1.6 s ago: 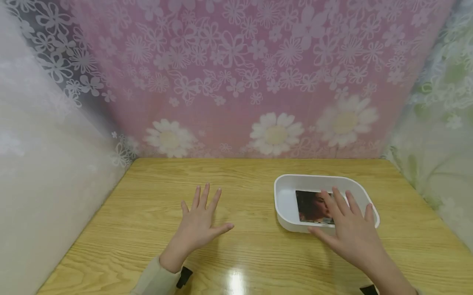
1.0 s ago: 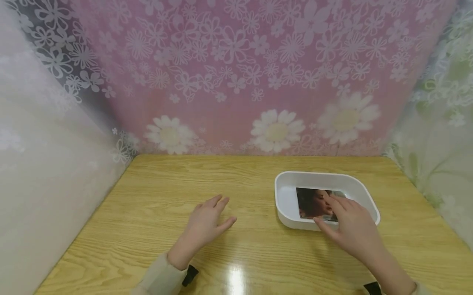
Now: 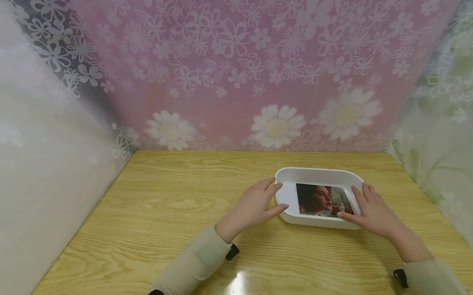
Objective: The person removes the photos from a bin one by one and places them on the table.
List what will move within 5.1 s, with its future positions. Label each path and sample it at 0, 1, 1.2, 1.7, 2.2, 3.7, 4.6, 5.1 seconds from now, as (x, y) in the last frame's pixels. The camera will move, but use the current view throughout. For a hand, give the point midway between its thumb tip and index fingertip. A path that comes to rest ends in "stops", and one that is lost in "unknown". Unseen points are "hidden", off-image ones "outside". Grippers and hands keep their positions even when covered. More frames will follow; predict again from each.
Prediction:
photo of a woman's face in close-up: (324, 201) (324, 201) (324, 201) (325, 200) (322, 201) (320, 185) (262, 161) (251, 172)
left hand: (289, 194) (324, 193) (322, 198) (317, 201) (315, 202) (313, 174) (253, 169) (245, 179)

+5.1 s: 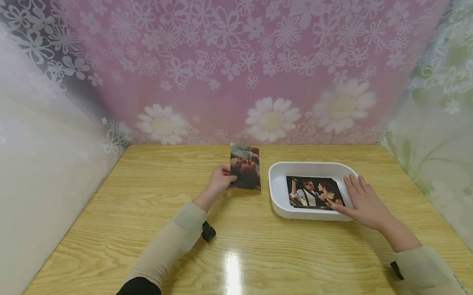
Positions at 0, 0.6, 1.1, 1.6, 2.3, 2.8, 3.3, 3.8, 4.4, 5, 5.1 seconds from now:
photo of a woman's face in close-up: (245, 167) (250, 174) stops
left hand: (240, 174) (242, 183) (243, 185) (242, 187) (263, 170) (294, 171) (312, 182) (308, 192) (306, 193) (306, 199) (306, 199)

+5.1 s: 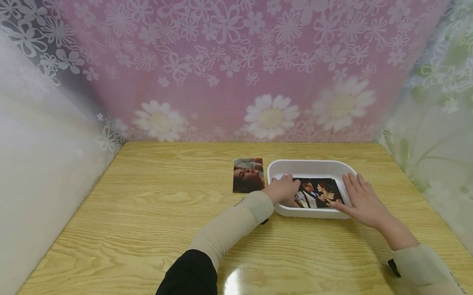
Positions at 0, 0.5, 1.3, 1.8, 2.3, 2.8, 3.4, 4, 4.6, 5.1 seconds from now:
photo of a dancing couple: (314, 193) (312, 194) (315, 194) (314, 184) (303, 158) (276, 151) (225, 158) (210, 167) (209, 175) (208, 177)
left hand: (304, 197) (301, 195) (307, 181) (305, 170) (287, 158) (261, 157) (216, 166) (203, 172) (200, 183) (200, 187)

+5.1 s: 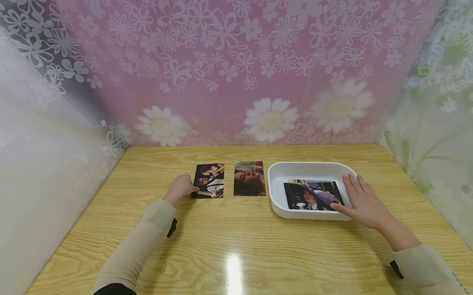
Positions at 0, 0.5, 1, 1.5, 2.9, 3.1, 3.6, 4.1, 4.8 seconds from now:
left hand: (201, 190) (202, 189) (215, 179) (268, 166) (317, 190) (313, 192) (311, 195) (310, 195) (311, 190)

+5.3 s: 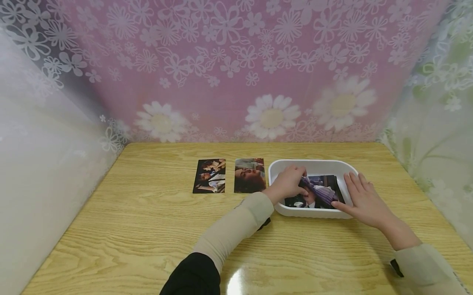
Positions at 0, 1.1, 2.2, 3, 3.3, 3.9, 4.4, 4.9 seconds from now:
photo of a woman in a purple hat: (313, 192) (311, 171) (219, 153) (168, 170) (168, 172) (171, 174) stops
left hand: (312, 185) (301, 161) (212, 158) (162, 174) (161, 175) (167, 181) (170, 183) (172, 178)

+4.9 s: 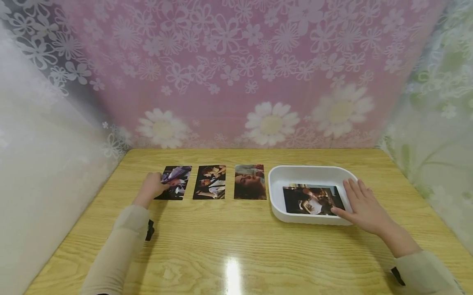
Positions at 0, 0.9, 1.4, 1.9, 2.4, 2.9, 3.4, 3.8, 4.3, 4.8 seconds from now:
left hand: (173, 183) (253, 165) (298, 174) (314, 183) (311, 195) (308, 198) (308, 199) (309, 199) (307, 200) (309, 196)

